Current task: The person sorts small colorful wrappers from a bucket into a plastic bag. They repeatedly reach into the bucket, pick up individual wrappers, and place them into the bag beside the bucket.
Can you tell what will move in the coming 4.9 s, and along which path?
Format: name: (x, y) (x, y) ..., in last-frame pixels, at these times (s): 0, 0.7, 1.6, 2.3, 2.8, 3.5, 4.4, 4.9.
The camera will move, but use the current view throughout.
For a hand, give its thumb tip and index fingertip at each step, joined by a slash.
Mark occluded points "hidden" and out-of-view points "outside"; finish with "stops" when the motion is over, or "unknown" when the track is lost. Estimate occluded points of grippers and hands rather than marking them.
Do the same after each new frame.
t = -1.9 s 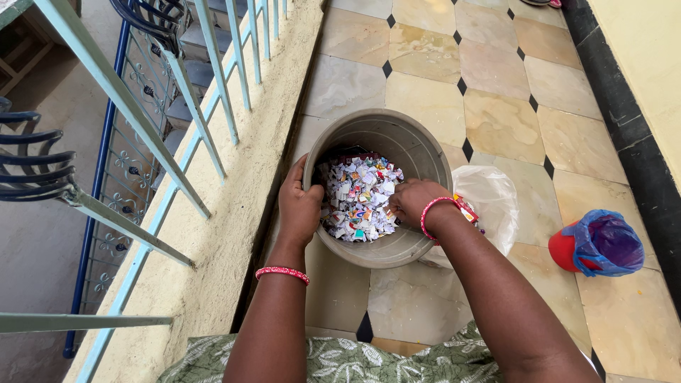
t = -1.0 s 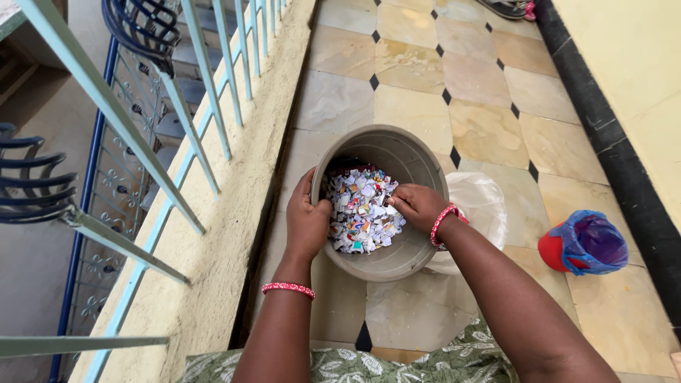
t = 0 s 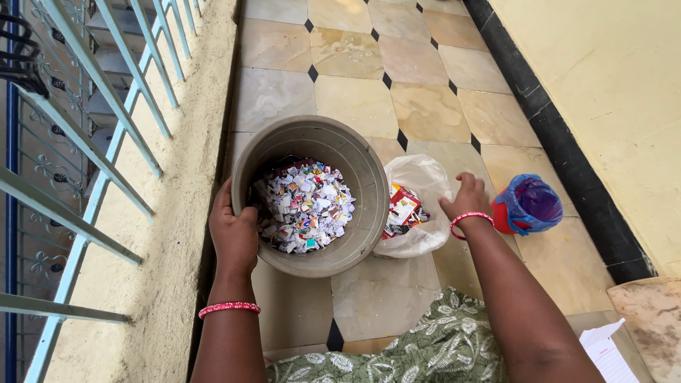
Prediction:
grey-brown plastic bucket: (311, 196) (299, 192) (306, 208) (316, 209) (313, 208) (313, 207) (307, 204) (302, 201)
white plastic bag: (415, 207) (405, 203) (400, 206) stops
dark maroon wrapper: hidden hidden hidden hidden (289, 176) (294, 181) (406, 177) (395, 225)
left hand: (251, 211)/(238, 173) (243, 210)/(227, 177) (244, 197)/(229, 171) (249, 213)/(242, 167) (246, 213)/(240, 166) (247, 212)/(240, 166) (242, 215)/(237, 170) (238, 211)/(229, 161)
right hand: (442, 202)/(461, 179) (433, 195)/(441, 164) (352, 199)/(359, 161) (298, 174)/(285, 167) (300, 183)/(296, 176) (307, 181)/(306, 176) (413, 184)/(413, 171) (402, 172)/(401, 165)

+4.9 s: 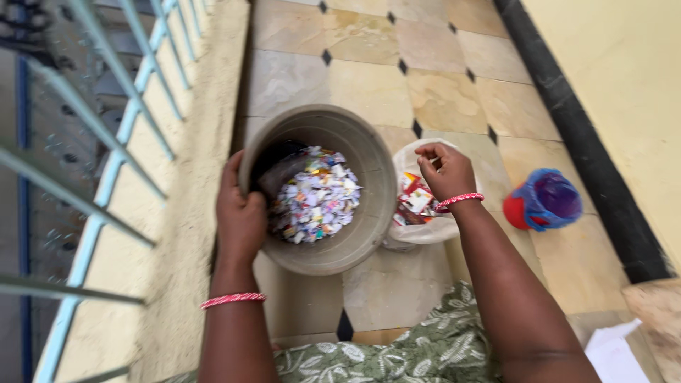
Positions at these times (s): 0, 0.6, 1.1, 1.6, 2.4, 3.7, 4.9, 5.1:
clear plastic wrapper: (280, 172) (280, 172) (282, 179) (284, 171) (394, 139) (416, 199) stops
right hand: (420, 161)/(419, 154) (310, 167)/(296, 145) (303, 181)/(296, 164) (323, 167)/(320, 156) (422, 142)/(427, 134) (422, 200)/(423, 180) (416, 184)/(410, 178) (429, 166)/(427, 159)

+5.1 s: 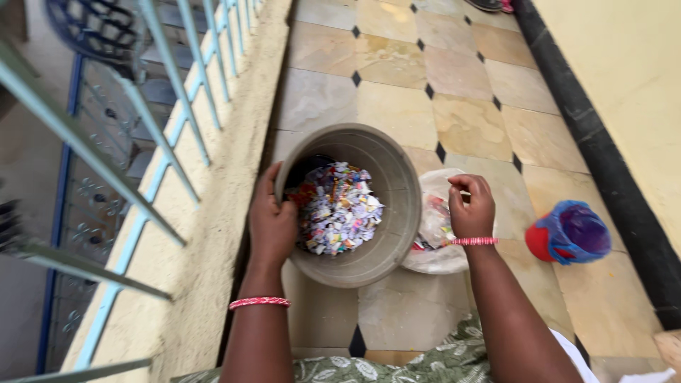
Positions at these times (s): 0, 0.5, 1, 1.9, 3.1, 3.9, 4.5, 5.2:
shiny orange-gold wrapper: (340, 187) (340, 187) (340, 187) (342, 194) (428, 231) hidden hidden (425, 233)
right hand: (452, 190)/(450, 183) (375, 223)/(370, 216) (350, 199)/(335, 180) (362, 192)/(353, 184) (442, 235)/(439, 217) (411, 237)/(406, 226) (413, 197)/(409, 191) (369, 217)/(361, 203)

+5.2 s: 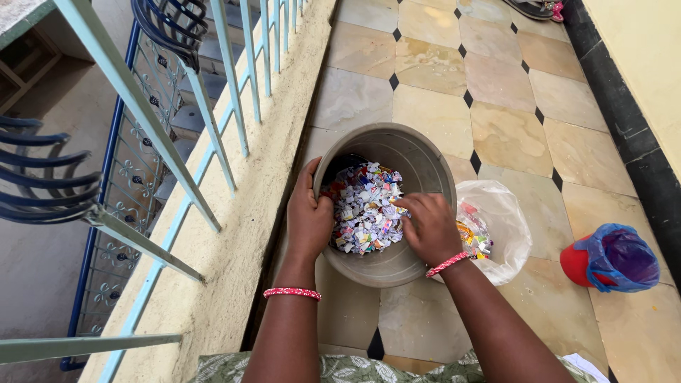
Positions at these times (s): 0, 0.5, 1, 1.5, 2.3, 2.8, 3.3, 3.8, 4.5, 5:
grey-brown plastic bucket: (384, 204) (388, 219) (387, 221) (386, 215) (382, 214) (380, 213) (377, 208) (369, 197) (364, 195) (369, 197)
red and yellow packet: (334, 191) hidden hidden hidden (344, 197) (351, 200) (369, 194) (476, 185) (463, 231) (452, 229)
left hand: (320, 202)/(318, 159) (324, 206)/(331, 162) (325, 207)/(334, 163) (325, 203)/(331, 160) (316, 205)/(320, 160) (316, 206)/(319, 160) (316, 203)/(316, 158) (309, 199)/(302, 157) (307, 204)/(298, 162) (309, 202)/(302, 158)
right hand: (403, 218)/(396, 204) (340, 195)/(342, 189) (340, 196)/(341, 186) (352, 190)/(351, 190) (348, 198)/(343, 194) (364, 193)/(360, 188) (406, 186)/(406, 178) (520, 185)/(527, 181) (492, 220)/(494, 210) (463, 226)/(472, 198)

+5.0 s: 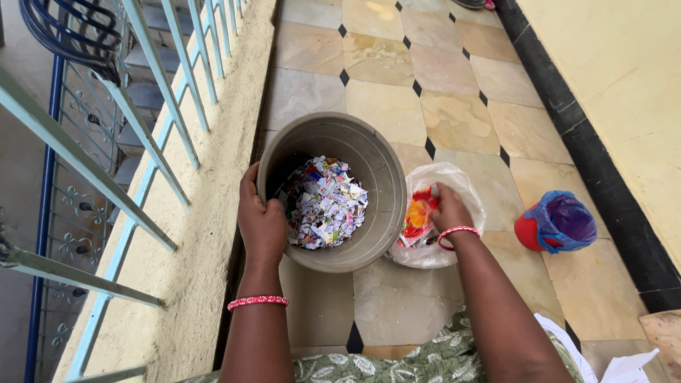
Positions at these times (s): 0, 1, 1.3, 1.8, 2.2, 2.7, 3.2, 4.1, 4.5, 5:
red and yellow packet: (419, 214) (427, 197) (421, 199) (421, 206) (415, 205) (424, 195) (420, 198) (407, 208) stops
right hand: (431, 210)/(437, 182) (397, 224)/(416, 199) (400, 228)/(406, 206) (402, 243)/(402, 223) (417, 218)/(412, 200) (395, 225)/(399, 209) (391, 186)/(388, 181) (365, 188)/(356, 182) (457, 187)/(451, 181) (424, 182)/(419, 178)

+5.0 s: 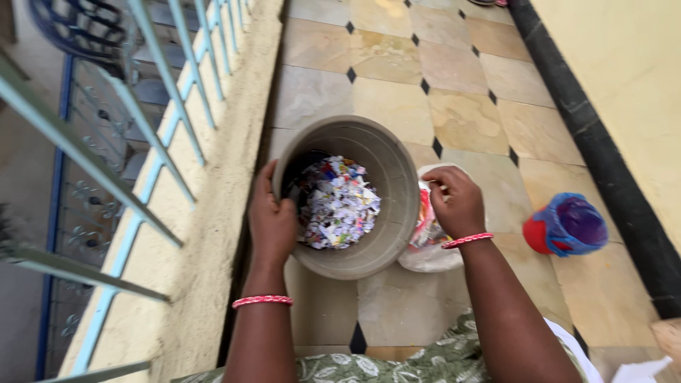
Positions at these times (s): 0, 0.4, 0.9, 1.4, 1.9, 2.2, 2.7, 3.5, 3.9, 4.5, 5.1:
blue and silvery-white wrapper: hidden hidden hidden hidden (326, 179) (326, 179) (335, 167) (417, 169) (447, 177) (342, 193) (321, 184)
left hand: (284, 203)/(275, 160) (286, 206)/(280, 160) (286, 205)/(280, 160) (286, 207)/(280, 160) (286, 207)/(280, 162) (286, 206)/(280, 162) (286, 205)/(279, 160) (284, 203)/(275, 160) (280, 204)/(273, 160) (290, 201)/(283, 155) (325, 201)/(311, 193)
right hand: (432, 183)/(427, 178) (351, 201)/(340, 186) (342, 196)/(335, 177) (345, 196)/(333, 183) (348, 184)/(332, 175) (352, 192)/(336, 181) (361, 182)/(348, 170) (455, 178)/(448, 161) (485, 181)/(479, 167) (357, 197)/(350, 180) (348, 202)/(334, 192)

